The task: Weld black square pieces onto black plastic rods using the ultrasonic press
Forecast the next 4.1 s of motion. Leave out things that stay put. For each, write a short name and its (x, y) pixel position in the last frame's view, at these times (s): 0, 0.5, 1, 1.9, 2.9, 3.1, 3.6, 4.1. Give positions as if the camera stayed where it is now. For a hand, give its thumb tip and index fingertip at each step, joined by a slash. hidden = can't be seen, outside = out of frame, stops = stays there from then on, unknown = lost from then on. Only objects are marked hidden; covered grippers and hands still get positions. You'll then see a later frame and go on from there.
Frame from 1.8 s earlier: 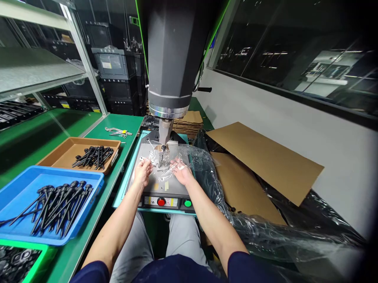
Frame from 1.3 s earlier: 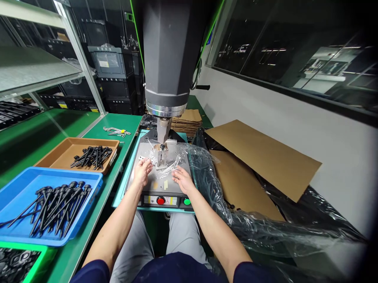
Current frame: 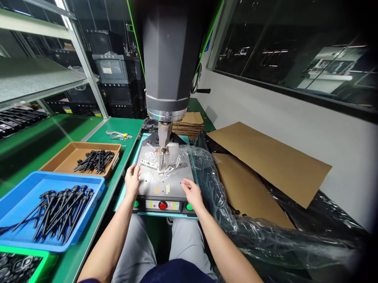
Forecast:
clear plastic film sheet: (169, 162) (169, 162) (169, 162) (169, 162) (166, 152) (166, 152) (165, 161) (165, 161)
black plastic rod with square head: (163, 156) (163, 156) (163, 156) (163, 156) (162, 155) (163, 155) (169, 188) (162, 193)
left hand: (137, 166)/(136, 165) (135, 200)/(129, 188) (134, 201)/(128, 188) (158, 177)/(151, 169) (159, 154)/(150, 144) (158, 153)/(149, 143) (148, 167)/(140, 162) (162, 202)/(163, 200)
right hand: (182, 184)/(183, 179) (191, 205)/(195, 192) (191, 206)/(196, 193) (196, 200)/(196, 194) (162, 152)/(162, 148) (163, 149)/(162, 148) (169, 190)/(167, 183) (163, 191)/(163, 182)

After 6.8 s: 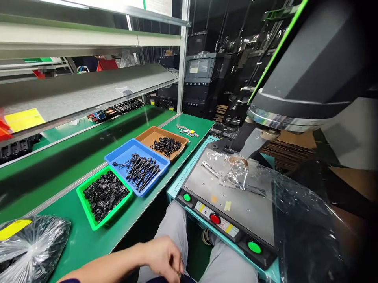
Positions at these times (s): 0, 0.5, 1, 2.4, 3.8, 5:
clear plastic film sheet: (237, 173) (237, 173) (237, 173) (237, 173) (243, 165) (252, 178)
black plastic rod with square head: hidden hidden outside (256, 240) (244, 163) (244, 165)
left hand: outside/(175, 272) (194, 267)/(201, 257) (228, 244)/(228, 232) (224, 193)/(219, 190) (239, 164)/(222, 145) (247, 179)/(227, 157)

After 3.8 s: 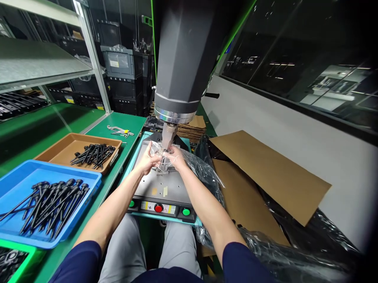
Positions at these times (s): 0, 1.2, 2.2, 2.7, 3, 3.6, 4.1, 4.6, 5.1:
clear plastic film sheet: (168, 156) (176, 163) (172, 169) (166, 165) stops
left hand: (163, 157)/(150, 143) (170, 167)/(156, 152) (168, 177)/(154, 161) (162, 177)/(146, 162) (162, 175)/(148, 162) (158, 181)/(149, 171) (128, 203)/(120, 193) (131, 202)/(125, 194) unknown
right hand: (164, 152)/(165, 150) (183, 157)/(187, 150) unknown

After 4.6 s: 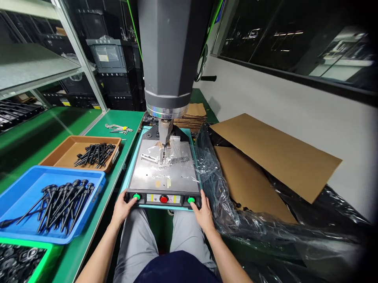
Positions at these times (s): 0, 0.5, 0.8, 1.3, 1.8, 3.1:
black plastic rod with square head: (164, 151) (164, 151) (164, 151) (164, 151) (164, 151) (157, 183)
right hand: (193, 201)/(201, 190) (192, 202)/(202, 190) (193, 202)/(201, 189) (171, 207)/(167, 204) (165, 156)/(166, 147) (158, 179)/(158, 171)

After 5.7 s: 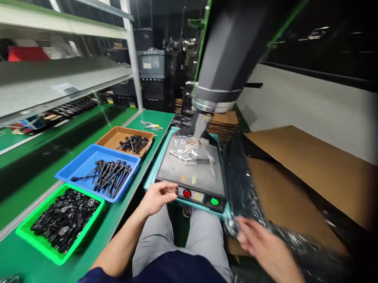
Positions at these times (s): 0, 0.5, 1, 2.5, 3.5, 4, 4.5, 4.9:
clear plastic film sheet: (190, 149) (190, 149) (190, 149) (212, 150) (204, 152) (202, 152) (203, 154) (204, 158)
black plastic rod with square head: hidden (192, 197) (197, 193) hidden (200, 142) (197, 142) (197, 144) (198, 146)
left hand: (177, 197)/(178, 187) (183, 198)/(184, 190) (189, 192)/(188, 185) (201, 151)/(183, 140) (196, 141)/(187, 135) (193, 143)/(185, 136) (195, 145)/(185, 137) (198, 149)/(186, 141)

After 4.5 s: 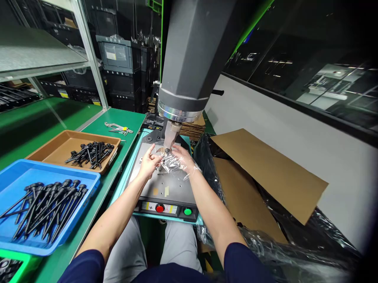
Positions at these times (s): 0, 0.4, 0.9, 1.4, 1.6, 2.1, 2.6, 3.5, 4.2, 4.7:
clear plastic film sheet: (174, 163) (175, 165) (173, 171) (173, 171) (172, 169) (172, 169) (172, 169) (172, 169) (174, 164) (170, 155)
left hand: (164, 155)/(154, 145) (168, 159)/(156, 149) (168, 161)/(156, 151) (162, 163)/(151, 152) (135, 187)/(127, 176) (131, 201)/(125, 191) (131, 205)/(126, 192) (167, 167)/(161, 163) (172, 160)/(160, 147) (163, 150)/(153, 139)
right hand: (171, 150)/(171, 146) (177, 154)/(177, 149) (171, 167)/(170, 158) (177, 188)/(176, 179) (189, 207)/(194, 196) (190, 211)/(197, 199) (189, 212)/(198, 199) (190, 210)/(190, 203) (170, 160)/(172, 149) (167, 152)/(168, 149)

